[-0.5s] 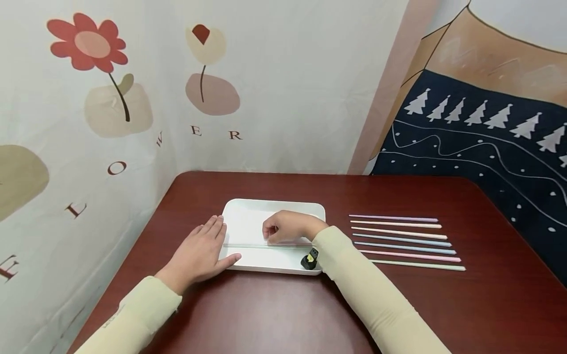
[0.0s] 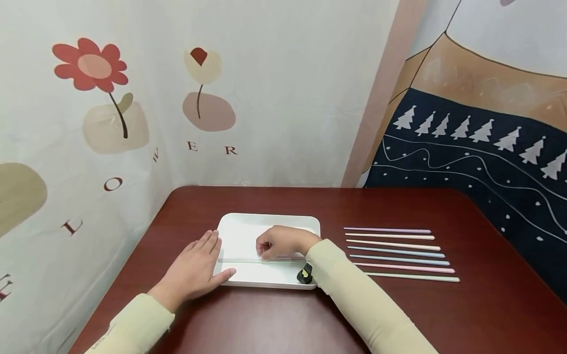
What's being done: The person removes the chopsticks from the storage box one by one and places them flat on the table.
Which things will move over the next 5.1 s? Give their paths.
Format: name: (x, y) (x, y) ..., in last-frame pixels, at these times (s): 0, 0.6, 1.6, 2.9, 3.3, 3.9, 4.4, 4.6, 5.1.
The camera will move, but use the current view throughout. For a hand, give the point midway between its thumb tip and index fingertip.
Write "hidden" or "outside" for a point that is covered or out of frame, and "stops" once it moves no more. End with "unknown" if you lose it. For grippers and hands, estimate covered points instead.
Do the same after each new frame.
pale pink chopstick: (267, 260) (267, 256) (268, 252) (270, 234) (297, 228) (354, 234) (392, 255) (401, 265) (404, 277)
right hand: (255, 258) (253, 257) (250, 252) (260, 233) (287, 229) (343, 235) (379, 256) (388, 265) (394, 275)

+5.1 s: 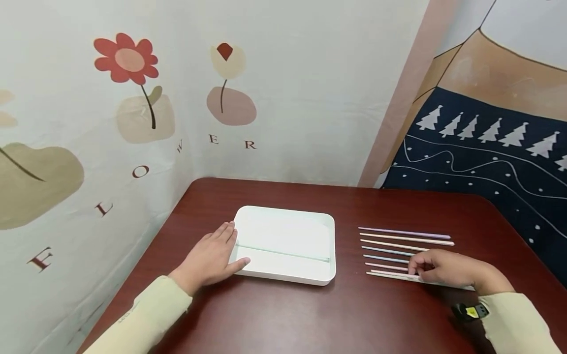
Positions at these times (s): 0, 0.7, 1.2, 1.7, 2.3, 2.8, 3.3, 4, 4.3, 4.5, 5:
right hand: (409, 278) (409, 283) (408, 284) (406, 285) (403, 279) (358, 253) (303, 239) (270, 244) (266, 246) stops

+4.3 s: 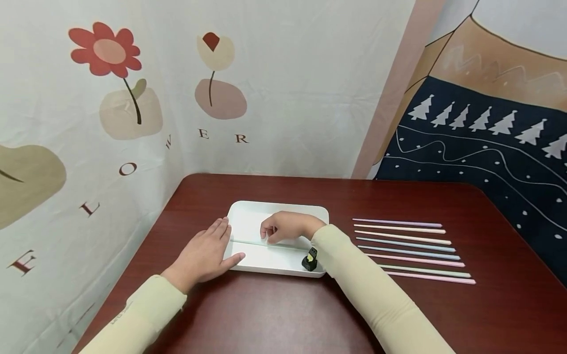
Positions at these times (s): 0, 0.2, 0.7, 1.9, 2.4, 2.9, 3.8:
mint green chopstick: (276, 246) (276, 246) (276, 240) (275, 222) (291, 220) (342, 229) (411, 274)
right hand: (260, 242) (259, 244) (259, 240) (261, 221) (277, 221) (332, 230) (394, 272)

